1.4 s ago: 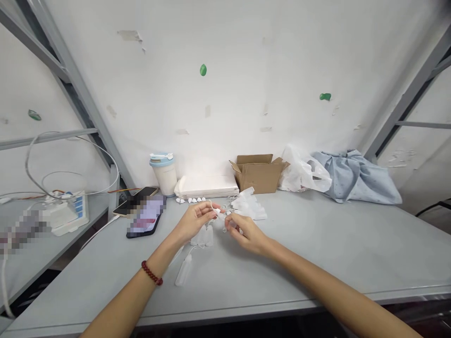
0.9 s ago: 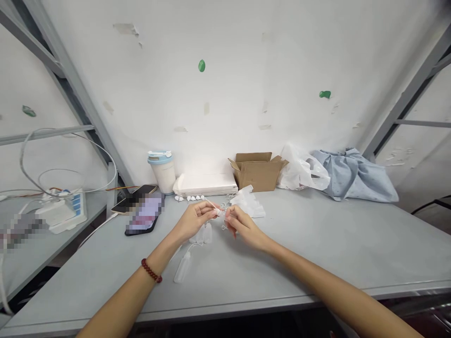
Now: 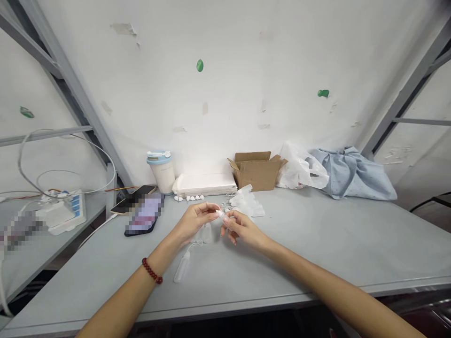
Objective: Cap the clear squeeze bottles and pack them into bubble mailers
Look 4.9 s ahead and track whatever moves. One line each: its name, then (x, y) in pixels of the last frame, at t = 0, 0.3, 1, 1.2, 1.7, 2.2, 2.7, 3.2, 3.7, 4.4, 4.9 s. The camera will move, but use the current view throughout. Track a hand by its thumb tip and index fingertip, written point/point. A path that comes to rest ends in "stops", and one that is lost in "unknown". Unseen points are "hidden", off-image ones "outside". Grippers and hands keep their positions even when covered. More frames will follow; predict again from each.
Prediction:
left hand: (220, 214)/(221, 210) (220, 213)/(223, 211) (221, 215)/(223, 218) (221, 218)/(224, 218) (221, 224)/(223, 223) (223, 226)/(225, 226) (221, 220)/(223, 226) (222, 225)/(224, 222) (223, 220)/(223, 228) (223, 214)/(216, 232) (224, 222)/(220, 227)
right hand: (224, 217)/(225, 221) (224, 217)/(225, 222) (223, 217)/(224, 224) (224, 216)/(227, 226) (225, 216)/(230, 230) (225, 215)/(227, 229) (221, 224)/(223, 230) (224, 218)/(229, 231) (224, 217)/(231, 235) (224, 224)/(222, 219) (227, 215)/(229, 228)

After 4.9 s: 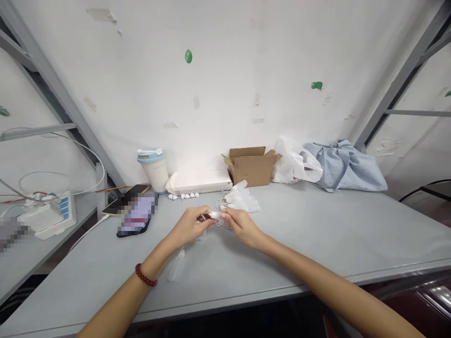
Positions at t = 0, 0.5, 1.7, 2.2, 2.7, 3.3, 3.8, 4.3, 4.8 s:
clear squeeze bottle: (221, 217) (219, 220) (234, 200) (238, 199) (236, 200) hidden hidden hidden hidden
white needle-tip cap: (214, 215) (212, 218) (224, 198) (228, 198) (227, 198) hidden hidden hidden hidden
clear squeeze bottle: hidden hidden (203, 231) (203, 231) (203, 231) (203, 228) (210, 224) (213, 221) (212, 219)
white needle-tip cap: hidden hidden (178, 196) (176, 199) (187, 204) (187, 208) (185, 209) (195, 209) (208, 208)
left hand: (217, 219)/(214, 224) (217, 215)/(213, 229) (179, 198)/(184, 196) (175, 204)/(179, 200) (185, 207)/(188, 204) (185, 207)/(189, 206) (185, 211)/(190, 208) unknown
right hand: (221, 212)/(223, 225) (222, 212)/(225, 224) (232, 201)/(228, 198) (237, 199)/(232, 194) (234, 203)/(230, 204) (206, 244)/(200, 235) (206, 246)/(207, 236) (211, 236)/(210, 232) (212, 234)/(209, 232)

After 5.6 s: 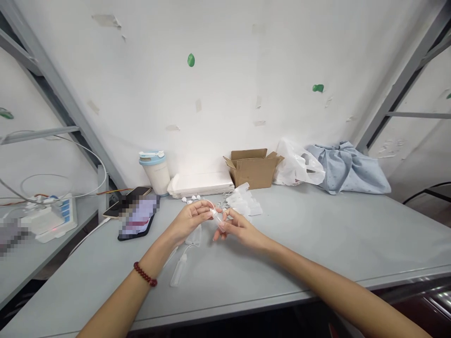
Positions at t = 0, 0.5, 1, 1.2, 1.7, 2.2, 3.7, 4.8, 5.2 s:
clear squeeze bottle: (218, 221) (218, 224) (219, 225) (219, 223) (223, 218) (223, 218) (228, 217) (240, 200) (236, 206)
white needle-tip cap: (213, 212) (212, 214) (212, 216) (213, 215) (212, 217) (213, 218) (220, 218) (231, 199) hidden
left hand: (214, 212)/(215, 209) (213, 216)/(213, 210) (214, 215)/(214, 214) (215, 213)/(216, 216) (216, 214)/(213, 225) (217, 214)/(213, 226) (221, 221)/(220, 230) (196, 208)/(201, 206) (193, 210)/(198, 210)
right hand: (220, 224)/(225, 223) (221, 223)/(226, 225) (221, 224)/(225, 225) (221, 220)/(226, 223) (224, 220)/(222, 214) (225, 218)/(226, 216) (227, 211)/(230, 217) (241, 202)/(238, 196) (231, 213)/(224, 204)

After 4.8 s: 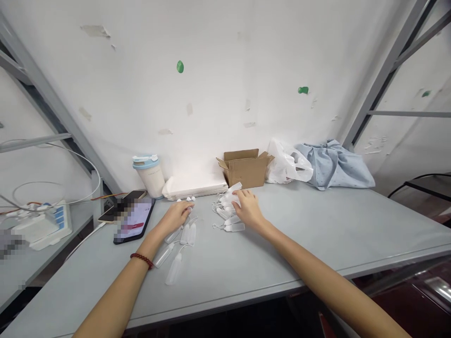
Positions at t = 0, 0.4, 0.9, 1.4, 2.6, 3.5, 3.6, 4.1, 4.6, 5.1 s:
clear squeeze bottle: (192, 235) (192, 235) (192, 231) (198, 225) (203, 214) (204, 215) (204, 214) (204, 216) (205, 216) (207, 218)
white needle-tip cap: (192, 204) (188, 210) (190, 210) (190, 204) (192, 202) (193, 207) (193, 208) (194, 210) (197, 210) (198, 214)
left hand: (190, 209)/(196, 207) (188, 212)/(193, 211) (192, 211)/(192, 211) (195, 205)/(192, 203) (190, 201)/(195, 201) (197, 203)/(186, 216) (197, 202)/(188, 216) (199, 207)/(187, 219) (198, 212)/(202, 208) (201, 209)/(196, 219)
right hand: (234, 201)/(231, 196) (223, 212)/(217, 204) (191, 251)/(190, 241) (204, 235)/(197, 235) (212, 224)/(205, 226) (213, 224)/(206, 226) (213, 224)/(206, 226) (212, 226)/(205, 229) (213, 226)/(206, 227) (211, 226)/(208, 218)

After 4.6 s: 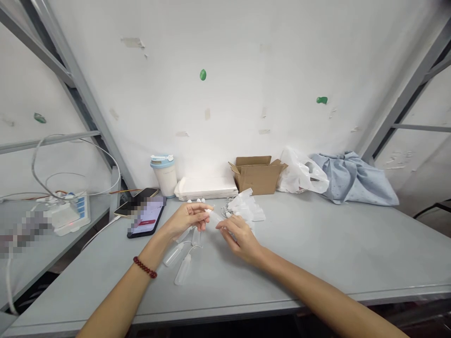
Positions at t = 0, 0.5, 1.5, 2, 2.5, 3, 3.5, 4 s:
clear squeeze bottle: (216, 219) (218, 221) (222, 220) (222, 221) (224, 213) (223, 220) (223, 221) (225, 222)
white needle-tip cap: (209, 212) (210, 216) (213, 216) (214, 218) (216, 210) (215, 218) (216, 219) (219, 219)
left hand: (210, 215)/(213, 211) (213, 211)/(208, 221) (216, 219)/(217, 214) (216, 214)/(218, 215) (212, 208)/(215, 208) (219, 218)/(220, 222) (221, 218)/(219, 225) (224, 219)/(222, 225)
right hand: (224, 229)/(217, 230) (221, 230)/(219, 221) (224, 225)/(221, 217) (227, 224)/(220, 218) (230, 218)/(225, 211) (224, 223)/(225, 219) (223, 224)/(223, 219) (225, 219)/(228, 231)

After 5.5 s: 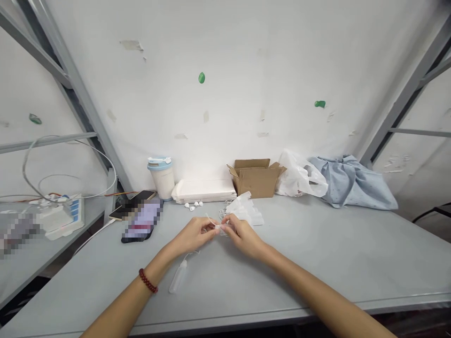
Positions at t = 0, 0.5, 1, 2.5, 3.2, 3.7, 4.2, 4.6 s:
clear squeeze bottle: (193, 241) (193, 241) (193, 241) (193, 241) (193, 241) (204, 230) (217, 225) (219, 224)
white needle-tip cap: hidden hidden hidden (195, 209) (194, 211) (200, 209) (210, 212) (214, 214)
left hand: (221, 230)/(223, 234) (225, 239)/(222, 240) (226, 231)/(216, 248) (194, 213)/(201, 215) (194, 213)/(198, 209) (204, 212)/(202, 207) (210, 211)/(210, 208) (214, 215)/(215, 213)
right hand: (224, 225)/(222, 226) (227, 220)/(228, 227) (227, 222)/(236, 233) (246, 214)/(255, 215) (209, 241)/(203, 235) (205, 242)/(204, 243) (220, 232)/(214, 232) (222, 237)/(216, 236)

